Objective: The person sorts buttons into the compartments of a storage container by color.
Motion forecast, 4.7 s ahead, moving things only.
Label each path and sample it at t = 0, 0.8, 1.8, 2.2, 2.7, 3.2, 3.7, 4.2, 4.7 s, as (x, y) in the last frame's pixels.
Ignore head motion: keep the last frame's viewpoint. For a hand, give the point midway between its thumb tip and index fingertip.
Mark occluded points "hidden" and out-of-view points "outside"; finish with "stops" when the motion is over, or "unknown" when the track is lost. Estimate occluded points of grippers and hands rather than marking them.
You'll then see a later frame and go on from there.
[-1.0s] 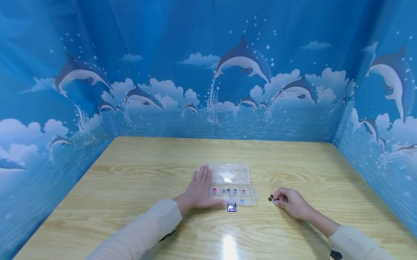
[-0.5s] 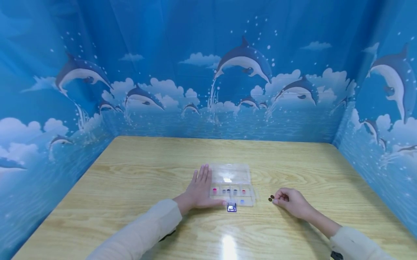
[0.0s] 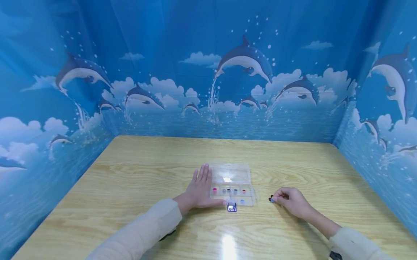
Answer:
light blue button: (272, 200) (268, 197) (262, 192) (258, 192) (250, 193) (246, 194) (244, 197) stops
right hand: (273, 199) (270, 198) (265, 194) (261, 193) (253, 194) (249, 194) (248, 195) (255, 188) (260, 187)

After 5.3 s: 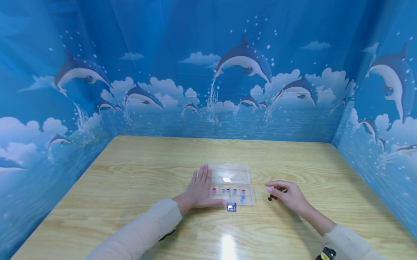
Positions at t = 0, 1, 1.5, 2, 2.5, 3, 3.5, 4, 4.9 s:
dark brown button: (270, 199) (270, 199) (269, 199) (269, 199) (269, 198) (269, 199) (268, 198) (267, 194) (259, 190)
right hand: (267, 187) (270, 192) (268, 197) (268, 198) (268, 199) (268, 199) (270, 198) (268, 193) (261, 190)

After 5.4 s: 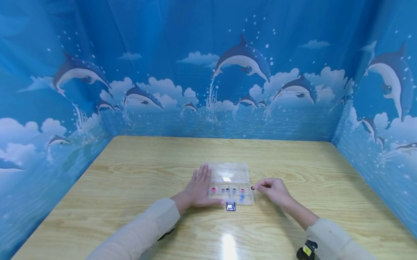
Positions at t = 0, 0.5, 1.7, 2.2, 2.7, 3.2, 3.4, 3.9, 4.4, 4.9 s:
dark brown button: (253, 188) (245, 186) (228, 187) (223, 189) (221, 190) (220, 197) stops
right hand: (255, 188) (247, 186) (231, 188) (225, 188) (223, 189) (223, 189) (225, 186) (230, 185) (237, 186) (243, 186)

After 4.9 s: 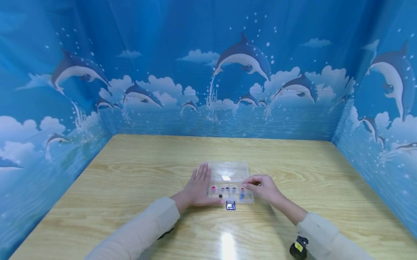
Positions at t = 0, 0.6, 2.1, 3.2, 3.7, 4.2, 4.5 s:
right hand: (243, 185) (252, 185) (268, 187) (270, 195) stops

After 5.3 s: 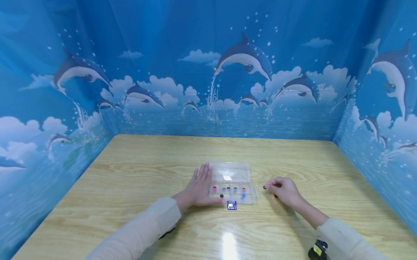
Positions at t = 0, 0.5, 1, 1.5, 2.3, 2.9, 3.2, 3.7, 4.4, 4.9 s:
dark brown button: (265, 187) (261, 186) (253, 186) (246, 185) (240, 185) (230, 186) (226, 187) (223, 187) (225, 194) (225, 194)
right hand: (267, 188) (263, 186) (255, 185) (249, 184) (242, 185) (233, 186) (229, 186) (225, 188) (224, 188) (229, 184)

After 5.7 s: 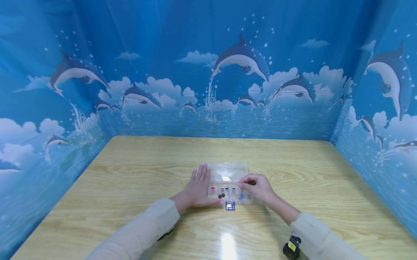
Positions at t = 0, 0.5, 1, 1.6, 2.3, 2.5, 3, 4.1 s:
right hand: (238, 185) (245, 186) (250, 187) (258, 187) (267, 190) (269, 191) (270, 191) (272, 194)

